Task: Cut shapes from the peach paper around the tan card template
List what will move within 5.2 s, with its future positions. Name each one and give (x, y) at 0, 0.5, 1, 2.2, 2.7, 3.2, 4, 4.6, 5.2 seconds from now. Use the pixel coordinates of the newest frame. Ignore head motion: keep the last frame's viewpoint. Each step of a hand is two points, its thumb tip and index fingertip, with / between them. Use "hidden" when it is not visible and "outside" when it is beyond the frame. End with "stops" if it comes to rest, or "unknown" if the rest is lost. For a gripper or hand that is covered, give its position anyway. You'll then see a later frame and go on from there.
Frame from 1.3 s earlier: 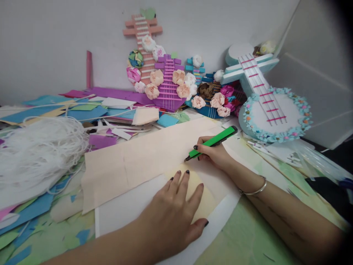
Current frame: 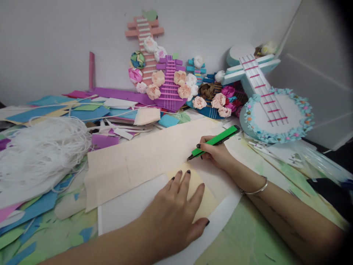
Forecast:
green utility knife: (214, 141) (214, 141) (214, 141) (219, 139) (220, 140) (209, 153) (231, 224) (247, 212) (251, 223)
tan card template: (195, 193) (195, 193) (195, 193) (200, 190) (221, 194) (233, 216) (239, 243) hidden hidden
peach paper sheet: (159, 155) (159, 155) (159, 155) (159, 155) (159, 155) (159, 155) (159, 155) (172, 156) (172, 158)
left hand: (205, 220)/(202, 186) (205, 220)/(202, 185) (206, 220)/(202, 185) (189, 208)/(206, 181) (197, 189)/(205, 180) (195, 220)/(211, 210) (197, 229)/(195, 230) (204, 226)/(208, 225) (198, 222)/(215, 214)
right hand: (197, 146)/(203, 151) (197, 146)/(204, 150) (198, 145)/(205, 149) (206, 137)/(207, 142) (207, 136)/(206, 141) (198, 160)/(193, 152) (212, 230)/(206, 211) (234, 203)/(229, 201) (232, 209)/(232, 210)

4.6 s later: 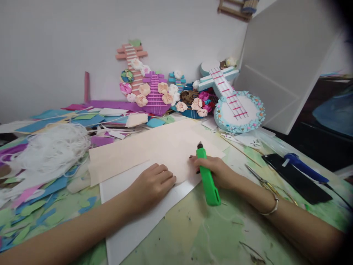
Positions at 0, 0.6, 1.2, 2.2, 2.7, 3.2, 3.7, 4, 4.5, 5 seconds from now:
left hand: (173, 181)/(177, 183) (169, 179)/(180, 173) (168, 176)/(176, 173) (164, 176)/(176, 171) (159, 167)/(170, 161) (158, 160)/(167, 160) (161, 163)/(171, 160) (170, 174)/(180, 168) (172, 175)/(180, 171) (172, 178)/(182, 175)
right hand: (200, 172)/(196, 171) (197, 175)/(196, 174) (196, 175)/(195, 173) (202, 167)/(198, 163) (203, 168)/(198, 167) (204, 168)/(198, 166) (203, 169)/(197, 166) (201, 169)/(196, 167) (199, 172)/(195, 170) (197, 173)/(192, 170)

